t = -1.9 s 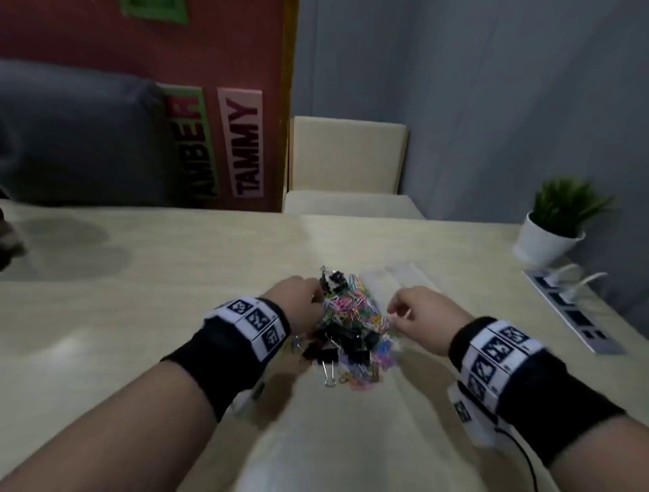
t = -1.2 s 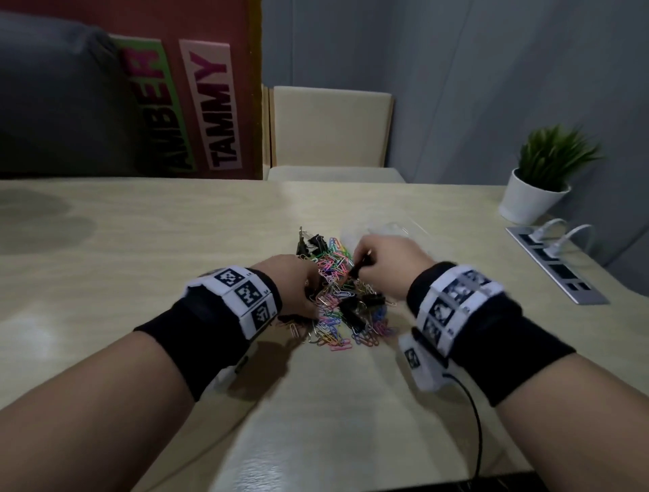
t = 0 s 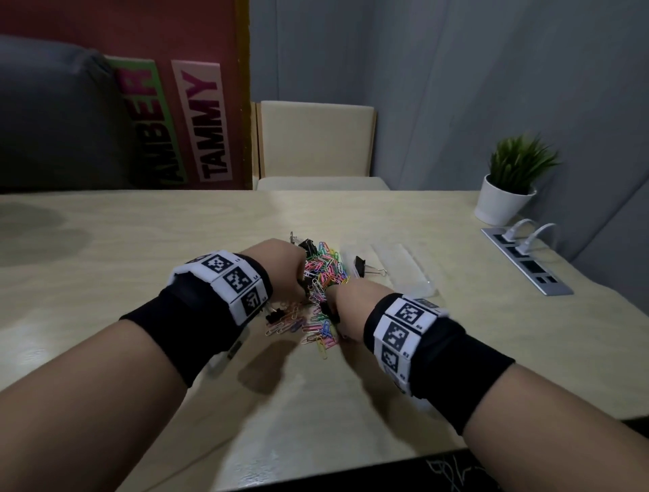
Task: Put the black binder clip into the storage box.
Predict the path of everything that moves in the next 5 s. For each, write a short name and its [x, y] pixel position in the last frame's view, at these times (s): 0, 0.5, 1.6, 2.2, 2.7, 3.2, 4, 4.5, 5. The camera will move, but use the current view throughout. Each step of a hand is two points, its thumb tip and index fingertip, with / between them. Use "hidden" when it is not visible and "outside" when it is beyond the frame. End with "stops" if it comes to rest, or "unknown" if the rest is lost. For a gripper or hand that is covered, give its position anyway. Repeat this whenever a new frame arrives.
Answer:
black binder clip: hidden hidden hidden hidden [325, 264] [303, 237] [358, 258] hidden hidden
left hand: [300, 288]/[296, 279] [363, 248]/[354, 229] [304, 297]/[302, 287] [310, 283]/[290, 289] [321, 264]/[312, 269] [296, 235]/[290, 237] [352, 244]/[358, 235] [278, 304]/[274, 290] [283, 317]/[272, 302]
right hand: [344, 314]/[337, 307] [381, 249]/[383, 247] [353, 311]/[349, 302] [351, 264]/[347, 264] [362, 273]/[356, 260] [338, 286]/[323, 276] [380, 272]/[396, 263] [332, 311]/[340, 309] [332, 310]/[350, 314]

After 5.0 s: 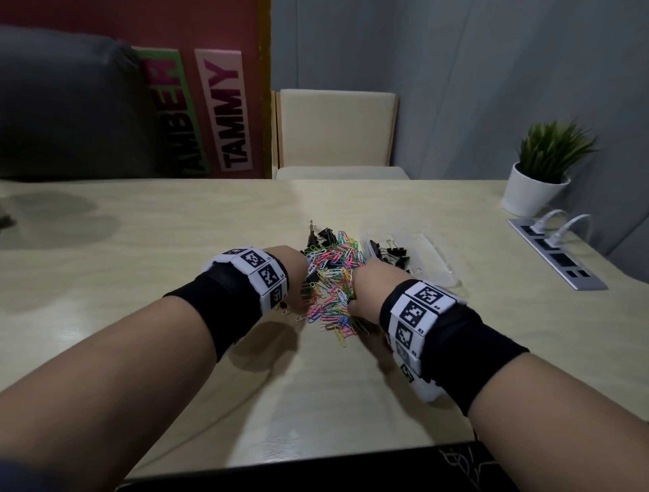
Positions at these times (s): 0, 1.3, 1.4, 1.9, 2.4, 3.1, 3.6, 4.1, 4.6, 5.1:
black binder clip: hidden hidden hidden hidden [280, 270] [327, 236] hidden hidden hidden hidden
left hand: [303, 304]/[292, 289] [349, 252]/[323, 261] [370, 241]/[357, 253] [283, 253]/[292, 240] [275, 279]/[279, 260] [319, 240]/[305, 242] [351, 236]/[351, 226] [288, 259]/[284, 259] [292, 252]/[289, 256] [284, 235]/[290, 241]
right hand: [351, 298]/[370, 303] [424, 260]/[419, 251] [426, 268]/[420, 260] [348, 271]/[330, 269] [323, 274]/[318, 279] [406, 241]/[410, 238] [405, 244]/[400, 236] [339, 262]/[327, 261] [349, 252]/[341, 250] [331, 273]/[335, 267]

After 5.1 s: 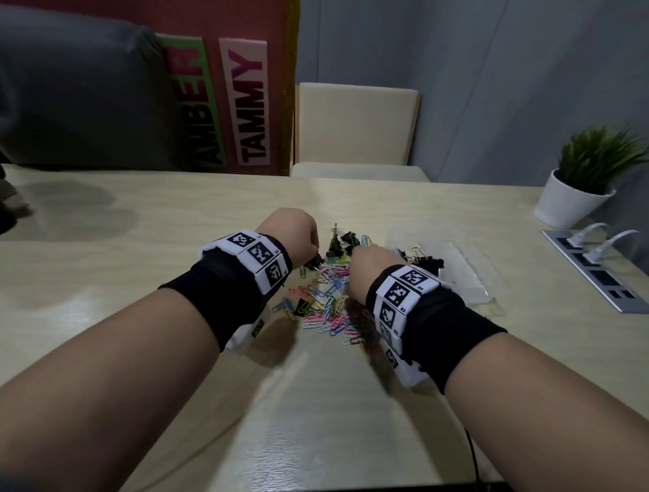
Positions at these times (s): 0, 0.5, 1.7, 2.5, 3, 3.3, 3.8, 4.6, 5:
black binder clip: [313, 262] [391, 246] hidden hidden hidden hidden hidden hidden hidden
black binder clip: hidden hidden hidden [320, 239] [410, 235] hidden hidden hidden hidden
black binder clip: hidden hidden hidden [367, 226] [444, 245] hidden hidden hidden hidden
black binder clip: hidden hidden hidden hidden hidden hidden [319, 240] [316, 249] [372, 239]
left hand: [309, 239]/[313, 246] [384, 230]/[393, 228] [310, 261]/[308, 253] [316, 248]/[307, 245] [414, 238]/[402, 213] [384, 238]/[393, 217] [307, 249]/[307, 248] [317, 252]/[308, 239] [371, 244]/[367, 232]
right hand: [355, 281]/[360, 275] [434, 241]/[440, 240] [338, 253]/[325, 241] [373, 223]/[366, 223] [449, 243]/[442, 239] [450, 249]/[432, 244] [362, 246]/[353, 242] [362, 233]/[369, 240] [413, 236]/[417, 236]

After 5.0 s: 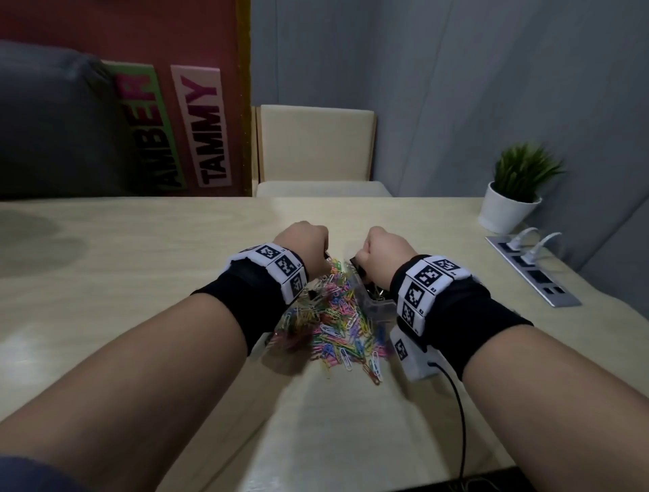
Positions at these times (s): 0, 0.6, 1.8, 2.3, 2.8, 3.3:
black binder clip: [356, 264] [367, 271] hidden hidden hidden hidden
left hand: [326, 259]/[321, 248] [330, 246]/[330, 245] [348, 267]/[358, 260] [284, 259]/[295, 247] [274, 270]/[270, 270] [283, 288]/[288, 290]
right hand: [363, 250]/[368, 250] [357, 282]/[363, 274] [388, 287]/[367, 287] [355, 266]/[336, 258] [302, 266]/[304, 262] [310, 269]/[311, 272]

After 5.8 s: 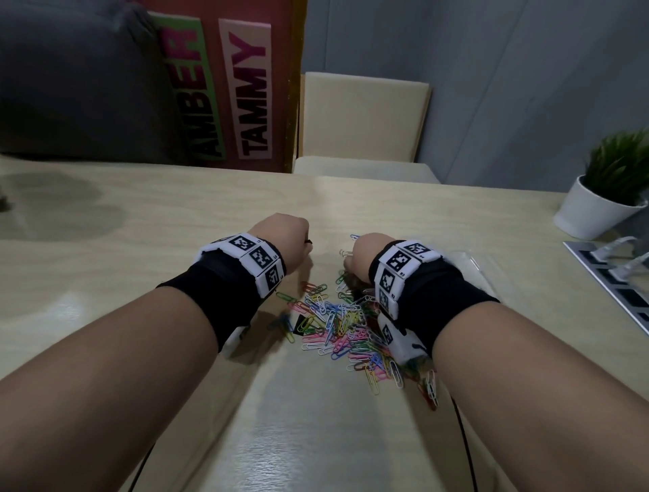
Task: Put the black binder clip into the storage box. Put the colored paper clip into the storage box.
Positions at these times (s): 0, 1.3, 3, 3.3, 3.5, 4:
left hand: [309, 238]/[298, 238] [434, 294]/[408, 257] unknown
right hand: [351, 260]/[366, 273] [444, 285]/[425, 276] [377, 308]/[364, 300] [369, 295]/[368, 296] [363, 297]/[365, 284] [381, 288]/[370, 289]

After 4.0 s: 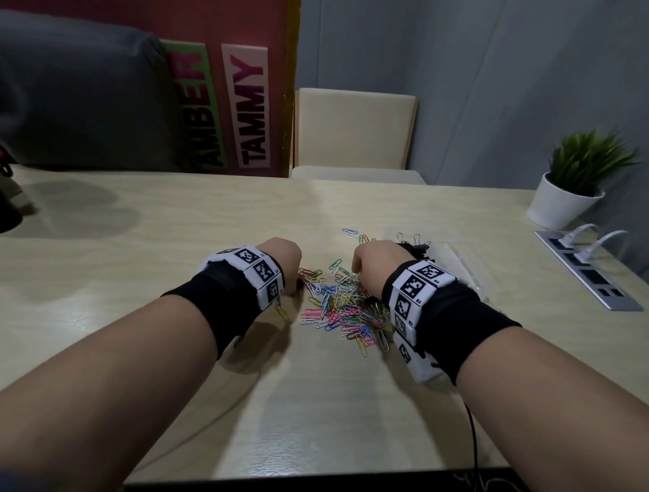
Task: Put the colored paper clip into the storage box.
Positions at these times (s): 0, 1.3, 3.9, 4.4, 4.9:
clear plastic storage box: [444, 264] [444, 264] [444, 264] [451, 264] [410, 261]
pile of colored paper clips: [343, 302] [343, 302] [373, 298] stops
left hand: [290, 280]/[282, 281] [317, 277]/[316, 272] [335, 302]/[330, 302] [343, 282]/[331, 272] [338, 277]/[343, 270]
right hand: [369, 269]/[360, 272] [406, 250]/[393, 253] [384, 332]/[399, 327] [450, 293]/[447, 287] [368, 276]/[363, 259]

